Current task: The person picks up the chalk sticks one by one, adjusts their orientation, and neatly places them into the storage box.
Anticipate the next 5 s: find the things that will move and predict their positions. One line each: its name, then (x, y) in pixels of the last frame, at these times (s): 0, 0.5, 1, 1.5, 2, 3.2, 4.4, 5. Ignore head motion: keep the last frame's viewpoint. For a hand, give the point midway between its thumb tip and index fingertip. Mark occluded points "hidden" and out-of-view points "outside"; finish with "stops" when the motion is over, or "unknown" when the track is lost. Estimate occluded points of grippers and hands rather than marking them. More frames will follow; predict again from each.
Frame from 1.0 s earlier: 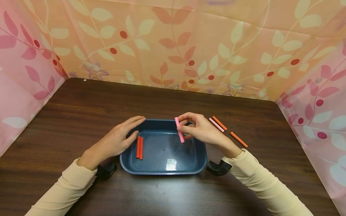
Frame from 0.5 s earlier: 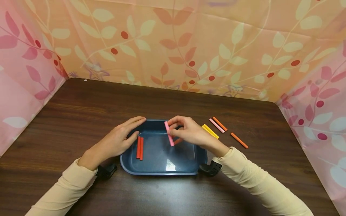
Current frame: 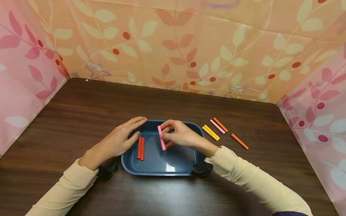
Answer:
pink chalk stick: (162, 138) (156, 141) (152, 145) (149, 148) (146, 148) stops
right hand: (158, 133) (153, 136) (150, 141) (148, 144) (148, 144) (168, 133) (195, 124) (205, 122)

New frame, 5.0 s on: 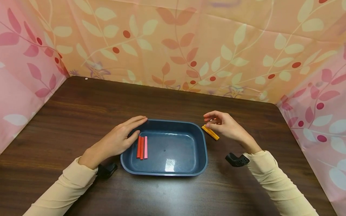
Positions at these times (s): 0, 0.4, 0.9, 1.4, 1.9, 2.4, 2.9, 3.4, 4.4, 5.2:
pink chalk stick: (217, 126) (217, 126) (217, 126) (216, 126) (215, 126) (214, 125) (213, 124) (210, 123) (197, 123) (180, 127)
right hand: (205, 122) (210, 122) (214, 124) (213, 125) (211, 125) (210, 123) (211, 122) (207, 121) (193, 120) (176, 124)

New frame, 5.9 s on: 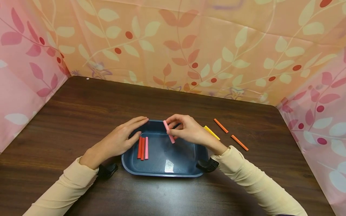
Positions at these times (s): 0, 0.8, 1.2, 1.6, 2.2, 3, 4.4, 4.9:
pink chalk stick: (169, 132) (161, 139) (159, 144) (154, 147) (149, 148) stops
right hand: (165, 129) (157, 136) (155, 141) (152, 144) (151, 144) (159, 137) (185, 133) (199, 133)

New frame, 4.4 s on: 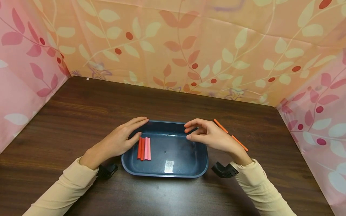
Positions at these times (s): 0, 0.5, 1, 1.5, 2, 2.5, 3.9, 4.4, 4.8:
orange chalk stick: (240, 143) (240, 143) (240, 143) (240, 143) (240, 143) (240, 143) (237, 139) (233, 135) (226, 134)
right hand: (185, 133) (199, 133) (213, 134) (225, 134) (229, 135) (232, 138) (233, 138) (230, 133) (223, 132)

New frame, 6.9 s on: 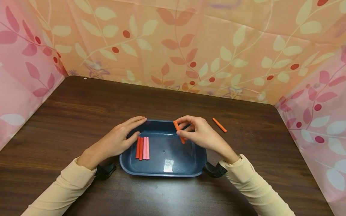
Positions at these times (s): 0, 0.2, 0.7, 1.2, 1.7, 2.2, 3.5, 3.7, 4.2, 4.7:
orange chalk stick: (180, 132) (175, 132) (166, 135) (160, 139) (156, 144) (151, 147) stops
right hand: (175, 129) (171, 130) (162, 133) (157, 136) (153, 140) (152, 142) (172, 131) (180, 127) (196, 124) (214, 122)

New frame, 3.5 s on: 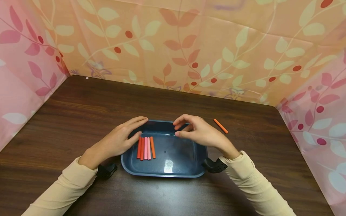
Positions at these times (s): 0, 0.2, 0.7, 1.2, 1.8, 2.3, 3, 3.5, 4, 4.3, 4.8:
orange chalk stick: (221, 125) (221, 125) (221, 125) (221, 125) (221, 125) (221, 126) (222, 125) (223, 124) (218, 123) (214, 122) (206, 123)
right hand: (174, 131) (181, 128) (198, 125) (215, 123) (220, 125) (218, 125) (220, 125) (220, 123) (215, 121) (212, 120) (204, 121)

